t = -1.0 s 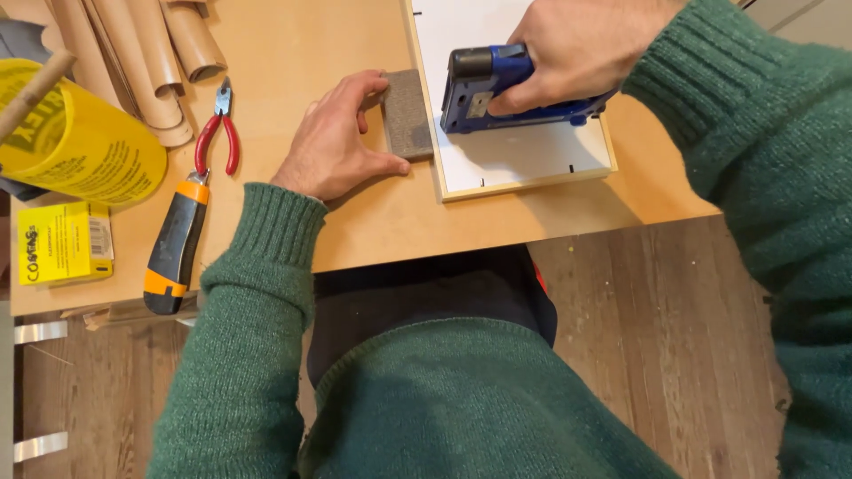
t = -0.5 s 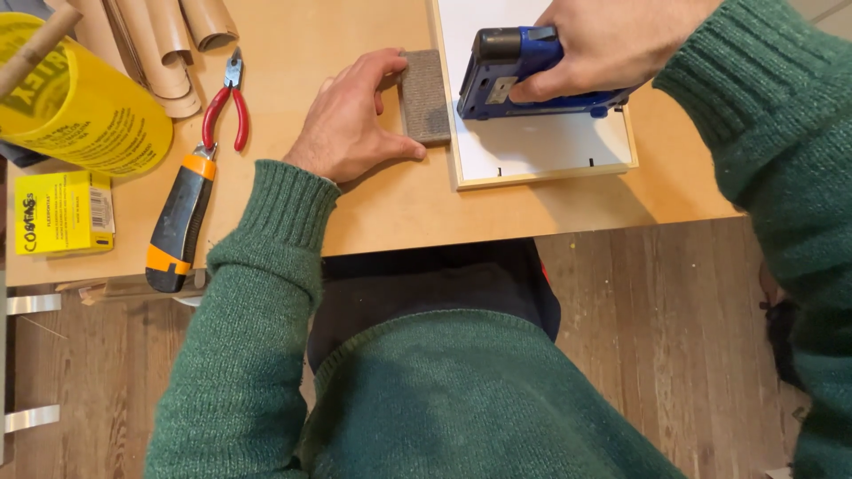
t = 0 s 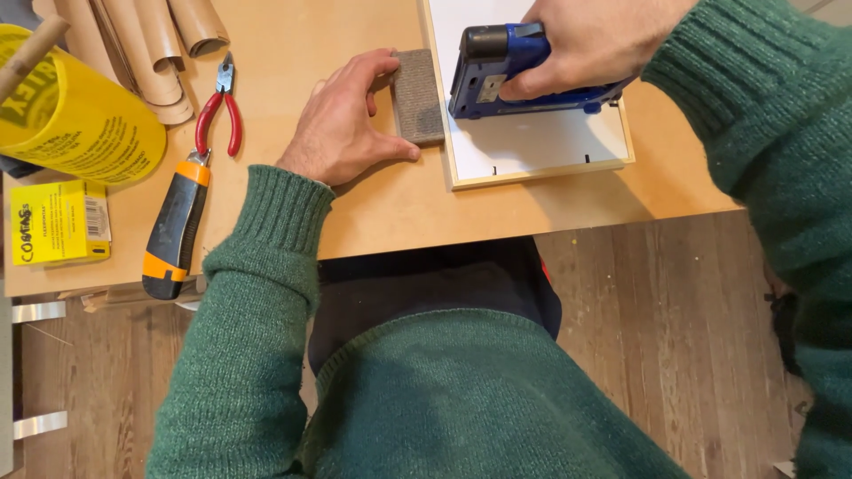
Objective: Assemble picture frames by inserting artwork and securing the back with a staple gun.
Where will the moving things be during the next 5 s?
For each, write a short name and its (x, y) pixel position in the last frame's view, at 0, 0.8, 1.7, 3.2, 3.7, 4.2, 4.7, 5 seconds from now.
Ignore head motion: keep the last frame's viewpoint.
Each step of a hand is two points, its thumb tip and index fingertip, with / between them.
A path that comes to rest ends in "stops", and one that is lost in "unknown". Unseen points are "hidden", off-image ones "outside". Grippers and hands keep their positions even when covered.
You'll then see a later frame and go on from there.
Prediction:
blue staple gun: (526, 73) (525, 75) (529, 79) (736, 66) stops
gray-brown rectangular block: (417, 96) (417, 100) (422, 101) (266, 97) stops
wooden picture frame with purple artwork: (513, 24) (513, 24) (513, 24) (523, 25) (525, 39) (511, 75) (634, 79) (490, 111)
left hand: (418, 159)/(390, 59) (420, 163)/(391, 60) (424, 160)/(396, 58) (465, 118)/(434, 85) (431, 177)/(407, 121) (383, 153)/(368, 95) (300, 103)/(339, 58) (312, 114)/(318, 62)
right hand: (505, 93)/(522, 61) (513, 99)/(520, 66) (510, 93)/(521, 72) (624, 117)/(639, 86) (673, 147)/(671, 102) (673, 126)/(654, 98) (711, 81)/(656, 39) (669, 91)/(637, 18)

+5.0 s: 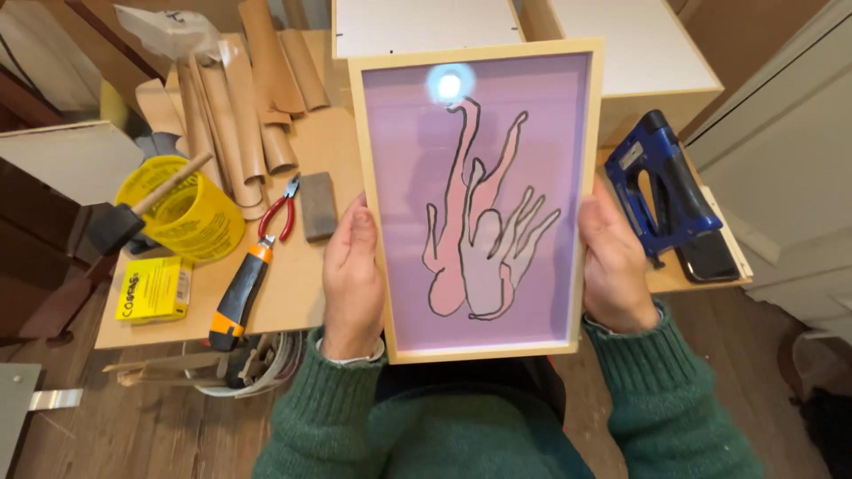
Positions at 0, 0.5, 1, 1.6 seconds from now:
wooden picture frame with purple artwork: (479, 206) (482, 217) (459, 216) (481, 291)
left hand: (363, 208)/(366, 178) (380, 222)/(408, 204) (358, 247)/(372, 222) (279, 277)/(334, 251)
right hand: (588, 192)/(567, 151) (595, 203)/(550, 187) (586, 291)/(553, 279) (638, 294)/(606, 286)

